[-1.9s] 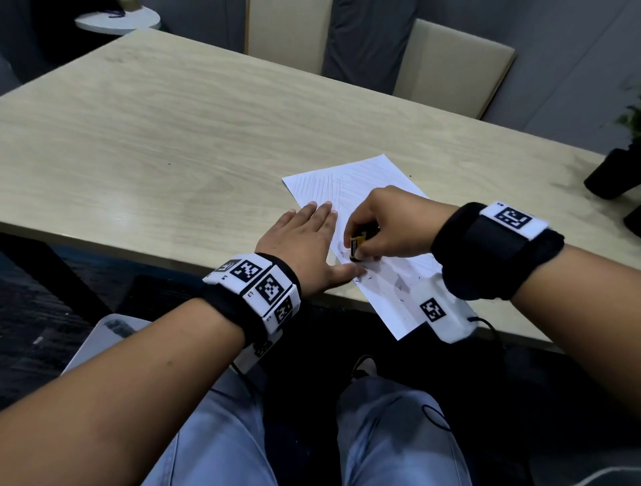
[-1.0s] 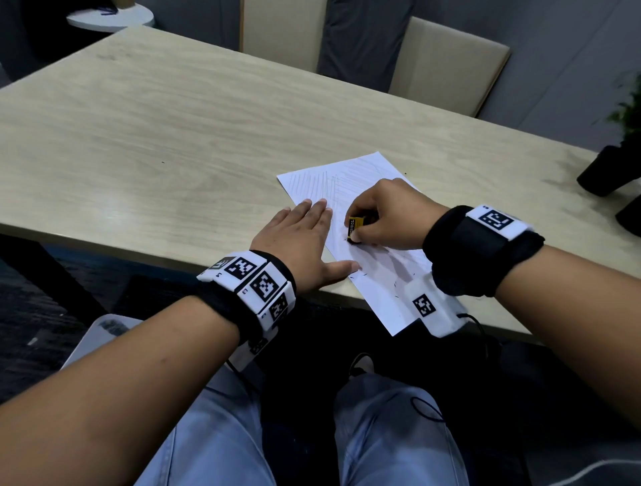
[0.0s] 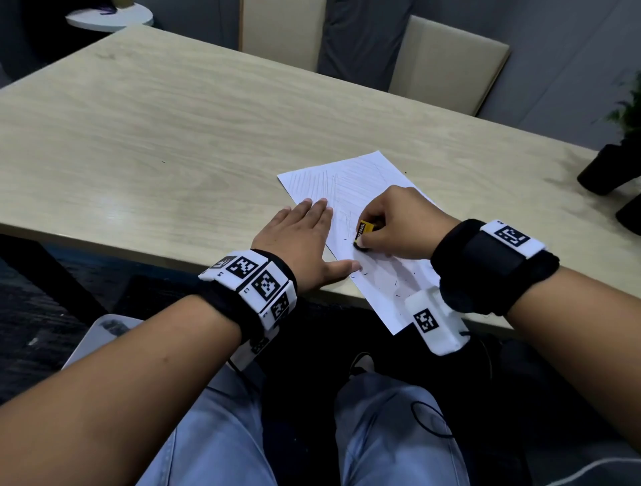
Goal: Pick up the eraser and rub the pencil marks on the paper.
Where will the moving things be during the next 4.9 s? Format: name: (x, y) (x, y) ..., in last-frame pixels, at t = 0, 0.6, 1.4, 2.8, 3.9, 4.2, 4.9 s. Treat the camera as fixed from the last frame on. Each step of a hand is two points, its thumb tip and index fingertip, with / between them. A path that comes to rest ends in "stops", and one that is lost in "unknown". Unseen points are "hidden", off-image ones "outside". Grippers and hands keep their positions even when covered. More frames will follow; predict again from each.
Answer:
eraser with yellow and black sleeve: (364, 233) (372, 233) (387, 248) (406, 244) (395, 256) (382, 250) (406, 260)
left hand: (357, 260)/(329, 201) (357, 260)/(330, 200) (356, 260)/(329, 200) (355, 258)/(331, 201) (379, 263)/(367, 216) stops
right hand: (365, 239)/(370, 239) (378, 239)/(383, 246) (392, 245)/(393, 254) (409, 250)/(410, 255) (399, 261)/(382, 259) (386, 253)/(371, 255) (412, 263)/(392, 266)

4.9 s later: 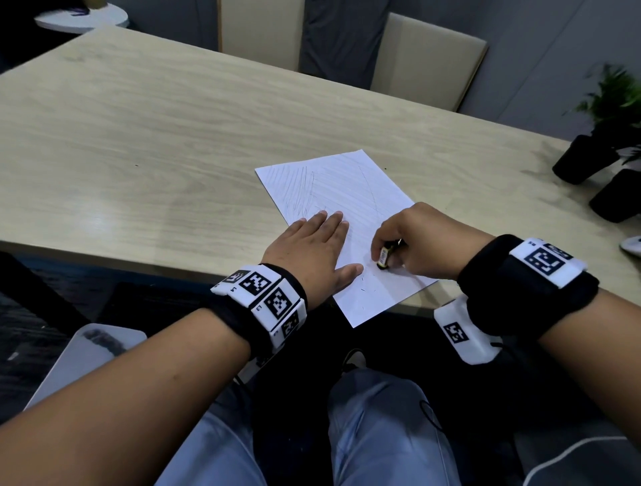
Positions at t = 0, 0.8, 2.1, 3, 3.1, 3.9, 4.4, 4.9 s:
eraser with yellow and black sleeve: (386, 256) (374, 249) (377, 242) (410, 248) (406, 252) (370, 262) (371, 267) (371, 272)
white paper with pencil marks: (347, 222) (347, 222) (347, 222) (347, 222) (351, 222) (371, 222) stops
left hand: (360, 259)/(346, 213) (362, 261)/(347, 213) (360, 260)/(347, 214) (357, 260)/(347, 214) (351, 252)/(343, 206) (347, 252)/(339, 213) (342, 247)/(339, 211) (338, 244)/(339, 210)
right hand: (392, 258)/(372, 261) (380, 253)/(362, 255) (389, 246)/(366, 245) (418, 261)/(400, 257) (405, 260)/(397, 257) (378, 267)/(359, 267) (377, 271)/(359, 272) (377, 274)/(360, 277)

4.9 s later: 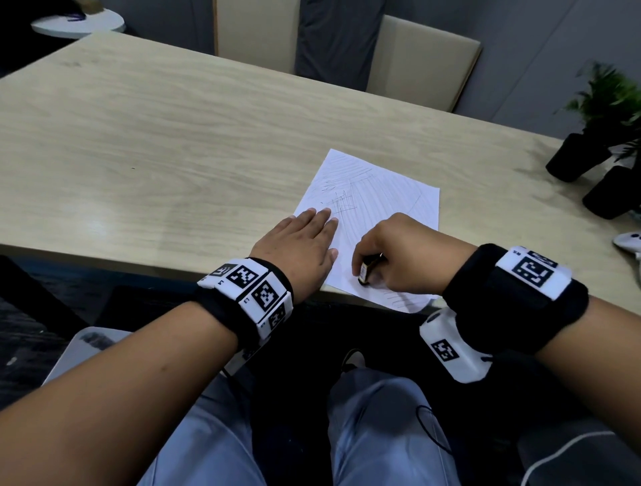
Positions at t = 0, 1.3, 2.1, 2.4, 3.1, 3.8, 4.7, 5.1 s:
eraser with yellow and black sleeve: (367, 271) (360, 249) (355, 251) (371, 273) (349, 255) (378, 272) (374, 267) (368, 257)
right hand: (373, 272)/(356, 276) (356, 259)/(347, 247) (356, 258)/(351, 260) (371, 278)/(358, 277) (355, 261)/(342, 261) (379, 279)/(361, 274) (371, 273)/(354, 267) (368, 262)/(353, 251)

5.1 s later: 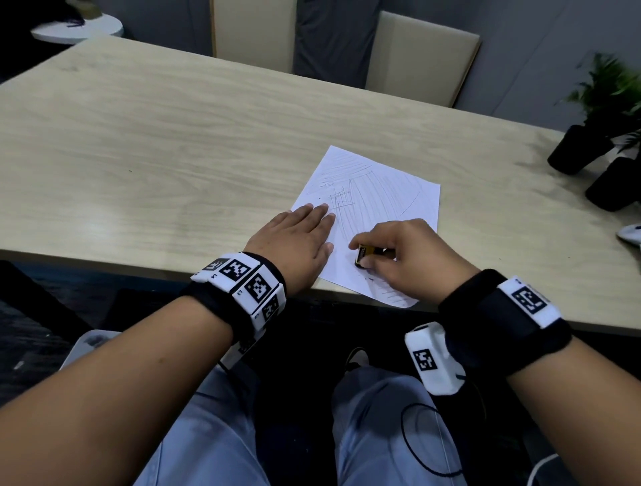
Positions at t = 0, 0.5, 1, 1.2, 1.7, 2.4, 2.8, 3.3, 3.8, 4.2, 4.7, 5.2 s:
eraser with yellow and black sleeve: (366, 255) (378, 256) (353, 243) (361, 251) (357, 246) (351, 249) (350, 242) (360, 259) (363, 261) (356, 253) (352, 249) (350, 237)
white paper with pencil marks: (365, 219) (380, 212) (391, 209) (391, 209) (391, 209) (391, 209) (391, 209) (391, 209) (391, 209) (391, 209) (386, 203) (388, 204)
right hand: (366, 259)/(351, 249) (376, 260)/(365, 250) (355, 246)/(337, 239) (361, 255)/(343, 250) (355, 251)/(341, 245) (351, 253)/(339, 257) (350, 247)/(339, 248) (357, 266)/(344, 262) (361, 267)/(345, 263) (357, 258)/(341, 253) (347, 253)/(335, 249) (350, 246)/(332, 242)

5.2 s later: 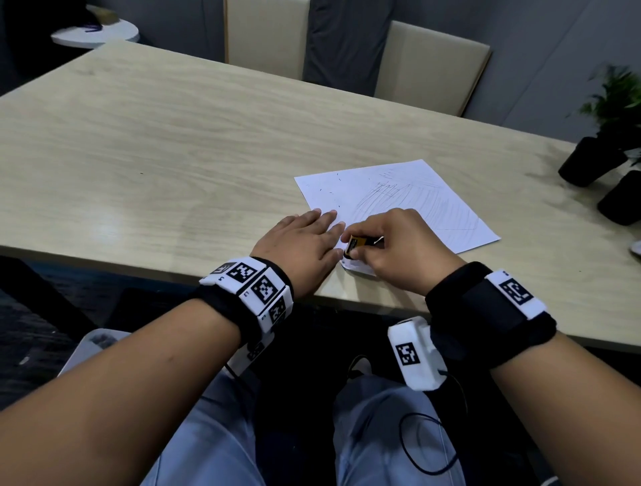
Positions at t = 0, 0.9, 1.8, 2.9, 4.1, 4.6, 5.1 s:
eraser with yellow and black sleeve: (357, 245) (368, 274) (365, 248) (371, 257) (357, 241) (364, 243) (371, 247)
left hand: (340, 245)/(345, 216) (346, 251)/(344, 215) (357, 276)/(347, 216) stops
right hand: (356, 254)/(339, 250) (364, 283)/(349, 280) (363, 257)/(351, 250) (369, 265)/(356, 261) (358, 248)/(338, 238) (366, 255)/(349, 249) (371, 255)/(355, 251)

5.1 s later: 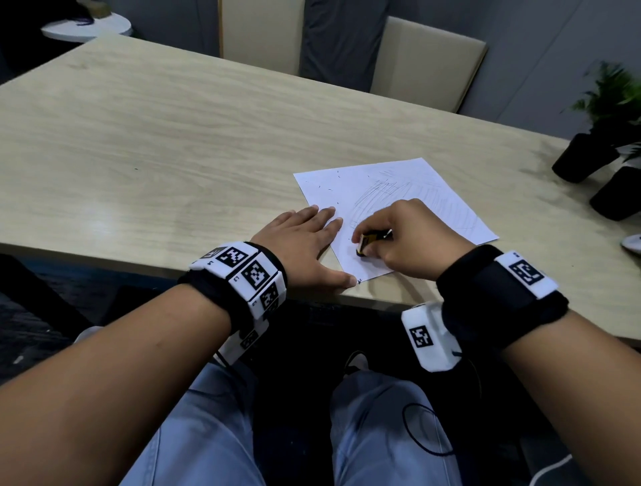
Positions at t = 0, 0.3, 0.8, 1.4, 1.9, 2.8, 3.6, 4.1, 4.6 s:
eraser with yellow and black sleeve: (368, 243) (378, 257) (379, 253) (373, 248) (378, 248) (358, 250) (380, 247) (371, 242) (365, 244)
right hand: (367, 250)/(351, 247) (379, 263)/(362, 261) (379, 261)/(367, 260) (372, 254)/(361, 251) (375, 253)/(365, 251) (357, 256)/(344, 255) (378, 253)/(368, 249) (370, 247)/(358, 243) (362, 251)/(349, 247)

